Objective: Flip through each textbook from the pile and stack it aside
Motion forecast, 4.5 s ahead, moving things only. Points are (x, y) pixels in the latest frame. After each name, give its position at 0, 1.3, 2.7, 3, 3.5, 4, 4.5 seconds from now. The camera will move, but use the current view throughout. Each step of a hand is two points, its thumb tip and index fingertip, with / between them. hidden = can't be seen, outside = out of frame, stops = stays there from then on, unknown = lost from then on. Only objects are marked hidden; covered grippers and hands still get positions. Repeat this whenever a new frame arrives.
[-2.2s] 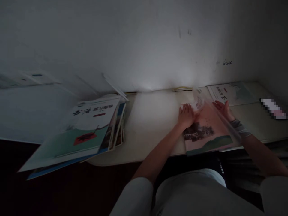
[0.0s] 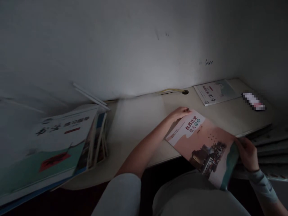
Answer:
pink history workbook in clear cover: (203, 146) (183, 125) (184, 124) (183, 123) (182, 122) (182, 121) (184, 124)
right hand: (234, 140)/(234, 140) (197, 97)/(198, 98) (192, 107)/(194, 104) (178, 106)/(178, 105) (182, 104)/(183, 105) (196, 98)/(197, 100) (194, 102)/(197, 104)

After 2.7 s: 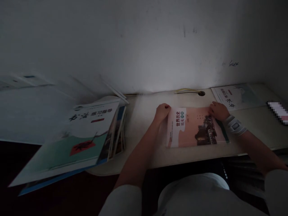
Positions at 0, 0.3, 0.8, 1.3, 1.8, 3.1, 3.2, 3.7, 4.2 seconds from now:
left hand: (169, 108)/(170, 108) (171, 105)/(168, 100) (172, 107)/(172, 107) (170, 107)/(167, 108) (174, 108)/(175, 105) (177, 108)/(178, 109) (176, 107)/(178, 108) (180, 108)/(181, 108) (197, 107)/(192, 108)
right hand: (208, 110)/(209, 107) (195, 107)/(194, 106) (199, 107)/(200, 108) (215, 102)/(215, 103) (210, 104)/(213, 108) (206, 110)/(206, 108) stops

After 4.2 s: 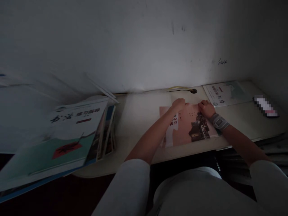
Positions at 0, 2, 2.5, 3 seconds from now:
pink history workbook in clear cover: (189, 125) (223, 93) stops
left hand: (189, 104)/(184, 106) (204, 91)/(203, 85) (209, 93)/(208, 88) (215, 94)/(210, 87)
right hand: (200, 106)/(199, 106) (232, 97)/(231, 97) (241, 94)/(248, 90) (231, 93)/(233, 90)

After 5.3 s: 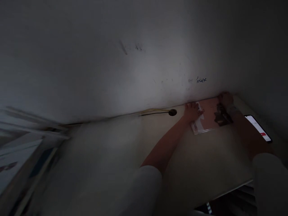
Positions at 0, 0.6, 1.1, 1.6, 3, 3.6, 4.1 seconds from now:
pink history workbook in clear cover: (210, 115) (207, 113) (207, 115) (209, 120) (209, 123) stops
translucent plastic book cover: (104, 159) (104, 159) (104, 159) (116, 161) (146, 179) (156, 178) (166, 177)
left hand: (203, 111)/(199, 105) (214, 131)/(215, 121) (211, 130)/(215, 124) (155, 160)/(156, 144) outside/(147, 211) outside outside

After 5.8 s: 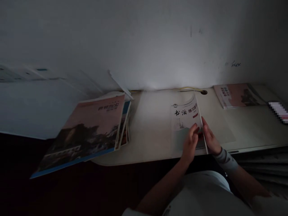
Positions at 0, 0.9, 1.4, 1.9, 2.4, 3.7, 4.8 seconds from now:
green and white calligraphy textbook: (188, 125) (187, 126) (184, 123) (186, 126) (181, 126) (181, 126) (184, 125)
left hand: (197, 134)/(197, 125) (195, 128)/(196, 134) (157, 122)/(159, 123) (160, 132)/(158, 125) (210, 145)/(205, 127) (208, 137)/(203, 124) (211, 125)/(207, 111)
right hand: (204, 127)/(201, 117) (197, 135)/(198, 121) (215, 126)/(215, 129) (215, 126)/(214, 119) (213, 126)/(215, 118) (221, 125)/(216, 120) (216, 128)/(215, 120)

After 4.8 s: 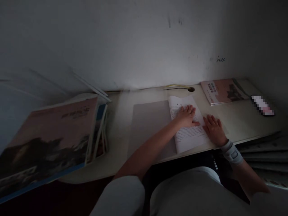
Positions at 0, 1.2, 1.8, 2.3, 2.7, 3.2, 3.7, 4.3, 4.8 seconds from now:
green and white calligraphy textbook: (172, 126) (172, 127) (173, 129) (174, 128) (173, 129) (174, 125) (190, 125) (192, 119) (193, 119)
translucent plastic book cover: (188, 124) (188, 124) (188, 124) (188, 124) (189, 127) (191, 121) (194, 116) (193, 110) (192, 113)
left hand: (200, 124)/(195, 109) (184, 100)/(183, 96) (179, 99)/(178, 98) (178, 98)/(178, 98) (184, 101)/(183, 100) (178, 90)/(177, 92) (181, 95)/(177, 97) (173, 94)/(170, 101) (172, 93)/(167, 100)
right hand: (204, 126)/(204, 118) (202, 126)/(199, 125) (206, 120)/(204, 121) (201, 137)/(200, 134) (216, 134)/(219, 127) (224, 133)/(225, 123) (224, 109)/(228, 119) (220, 102)/(221, 109) (218, 102)/(219, 108)

